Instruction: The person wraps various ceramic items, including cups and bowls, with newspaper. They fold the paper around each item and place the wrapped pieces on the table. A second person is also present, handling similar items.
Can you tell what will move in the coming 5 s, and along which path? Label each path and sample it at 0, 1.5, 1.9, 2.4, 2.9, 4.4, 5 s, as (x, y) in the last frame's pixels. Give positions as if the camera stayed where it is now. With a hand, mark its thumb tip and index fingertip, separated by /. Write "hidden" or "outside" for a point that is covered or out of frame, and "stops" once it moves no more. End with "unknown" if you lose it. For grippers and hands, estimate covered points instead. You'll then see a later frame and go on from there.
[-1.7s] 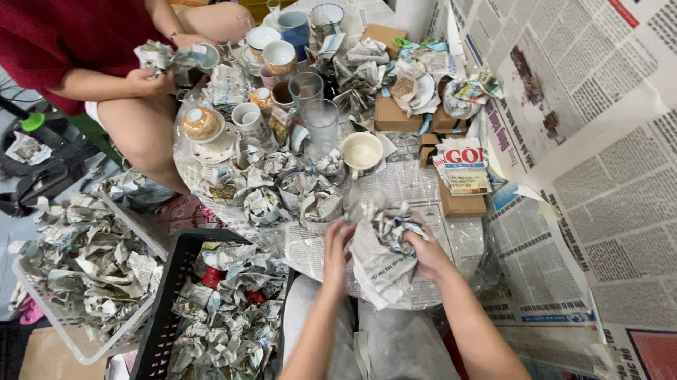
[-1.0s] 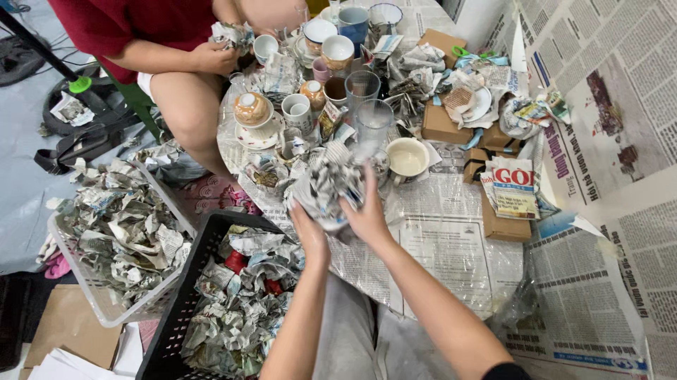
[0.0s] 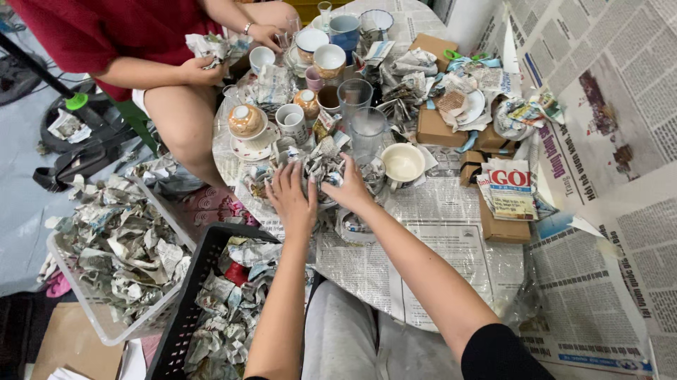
small bundle in colorful newspaper: (515, 117) (513, 111) (517, 141) (514, 192) (441, 225) (390, 199) (390, 199)
small dish in red-lettered newspaper: (465, 107) (465, 107) (468, 128) (463, 158) (463, 158) (450, 159) (441, 169)
left hand: (311, 181)/(297, 164) (446, 228)/(447, 211) (439, 215)/(434, 194) (439, 207)/(432, 192) (404, 229)/(406, 225) (406, 244)/(403, 229) (427, 208)/(412, 192)
right hand: (323, 185)/(343, 151) (481, 122)/(541, 104) (485, 151)/(551, 144) (482, 204)/(544, 196) (425, 241)/(466, 213) (468, 164)/(477, 164) (456, 176)/(471, 172)

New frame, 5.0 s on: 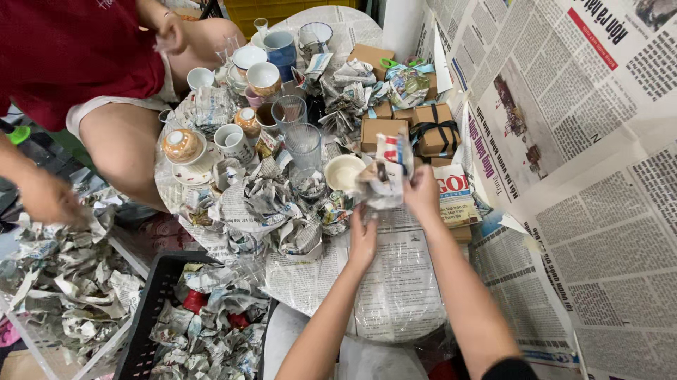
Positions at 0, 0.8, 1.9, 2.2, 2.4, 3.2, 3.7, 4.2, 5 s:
small dish in red-lettered newspaper: (385, 176) (387, 255) (387, 254) (378, 258) stops
left hand: (374, 216)/(361, 202) (379, 283)/(379, 271) (369, 271)/(370, 263) (379, 299)/(375, 271) (376, 286)/(378, 269) (375, 275)/(373, 252) (378, 275)/(377, 262) (376, 275)/(371, 260) (377, 272)/(375, 254)
right hand: (401, 182)/(415, 176) (396, 276)/(399, 264) (412, 258)/(425, 249) (391, 247)/(397, 228) (384, 256)/(388, 234) (384, 283)/(384, 255) (391, 273)/(390, 265) (387, 268)/(388, 265) (391, 287)/(385, 272)

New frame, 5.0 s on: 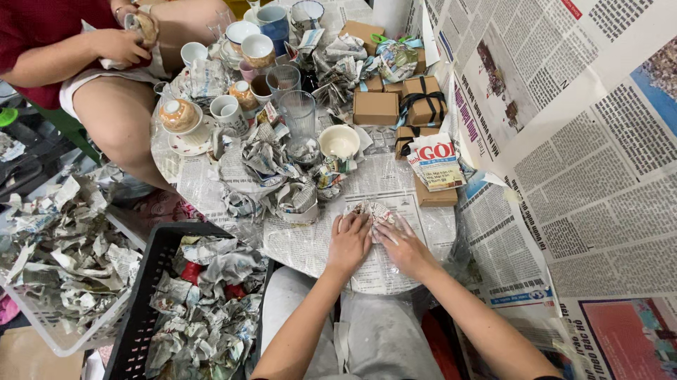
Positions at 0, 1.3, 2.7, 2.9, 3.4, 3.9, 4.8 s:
small dish in red-lettered newspaper: (371, 221) (306, 199) (306, 198) (306, 198) (303, 200) stops
left hand: (370, 236)/(369, 219) (300, 221)/(284, 204) (289, 192)/(281, 184) (284, 185)/(281, 185) (283, 186)/(278, 175) (325, 213)/(323, 197) (359, 207)/(349, 189)
right hand: (384, 248)/(378, 235) (322, 192)/(330, 185) (302, 214)/(314, 190) (299, 221)/(316, 192) (300, 219)/(313, 192) (362, 201)/(362, 190) (371, 161)/(372, 152)

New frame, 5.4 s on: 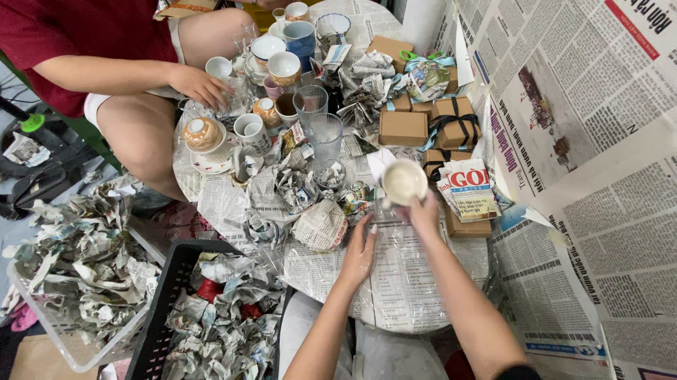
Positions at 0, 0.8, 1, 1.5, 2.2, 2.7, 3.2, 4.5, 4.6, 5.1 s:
wide cream ceramic cup: (403, 183) (377, 254) (377, 253) (383, 255) stops
newspaper sheet with blue patch: hidden (368, 143) (366, 141) (443, 205) (425, 292) (444, 286) (425, 294) (452, 289) (448, 297) (414, 298)
left hand: (375, 232)/(370, 216) (354, 254)/(357, 239) (356, 256)/(357, 239) (367, 259)/(358, 236) (425, 296)/(419, 265) (412, 289)/(395, 254) (374, 281)/(389, 282) (424, 295)/(417, 301) (422, 299)/(423, 301) (415, 325)/(415, 305)
right hand: (413, 197)/(415, 191) (386, 167)/(381, 159) (363, 154)/(362, 145) (441, 222)/(468, 205) (446, 295)/(444, 284) (450, 296)/(446, 294) (485, 286)/(477, 281) (446, 336)/(440, 323) (436, 346)/(436, 337) (448, 310)/(435, 301)

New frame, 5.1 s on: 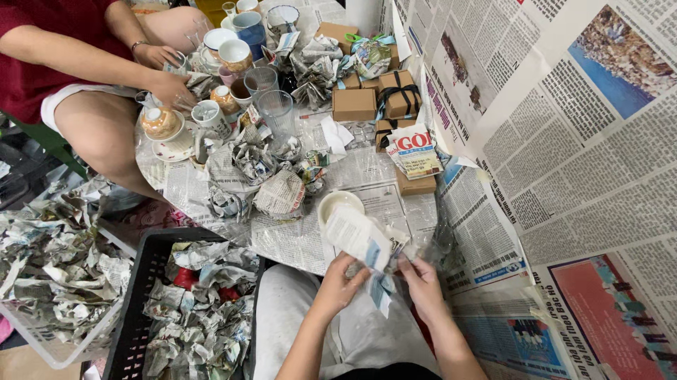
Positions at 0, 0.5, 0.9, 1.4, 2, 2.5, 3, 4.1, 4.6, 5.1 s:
wide cream ceramic cup: (340, 209) (340, 209) (340, 209) (340, 209) (340, 209) (340, 209) (350, 211) (360, 216) (350, 230) (353, 227)
newspaper sheet with blue patch: (368, 248) (391, 246) (394, 257) (393, 250) (377, 252) (348, 260) (334, 262) (355, 227) (361, 223) (372, 231)
left hand: (370, 271)/(369, 254) (379, 263)/(369, 236) (370, 261)/(368, 245) (376, 262)/(371, 245) (337, 247)/(338, 243) (289, 259)/(284, 254) (294, 271)/(287, 261) (317, 232)/(318, 245) (320, 235)/(321, 231) (352, 260)/(342, 224)
right hand: (402, 259)/(392, 254) (386, 270)/(388, 262) (380, 272)/(379, 262) (381, 272)/(393, 270) (407, 255)/(414, 256) (409, 214)/(416, 203) (364, 216)/(368, 201) (375, 216)/(376, 209) (364, 224)/(368, 214) (404, 255)/(422, 245)

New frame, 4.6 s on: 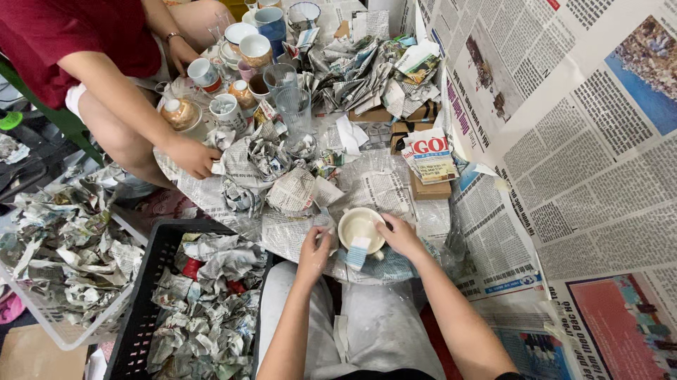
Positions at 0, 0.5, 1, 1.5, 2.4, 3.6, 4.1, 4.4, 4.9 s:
newspaper sheet with blue patch: (372, 224) (383, 233) (367, 229) (364, 233) (363, 226) (364, 226) (364, 225) (367, 223) (363, 231)
left hand: (330, 233)/(331, 230) (363, 261)/(355, 224) (339, 243)/(342, 231) (338, 274)/(312, 242) (358, 257)/(357, 246) (348, 233)/(354, 220) (364, 265)/(365, 247) (370, 260)/(365, 253) (371, 262)/(361, 245)
right hand: (375, 225)/(379, 215) (414, 259)/(432, 250) (372, 241)/(368, 232) (382, 288)/(364, 241) (369, 250)/(371, 231) (374, 261)/(372, 255) (376, 257)/(373, 238) (368, 204)/(393, 185) (382, 233)/(362, 223)

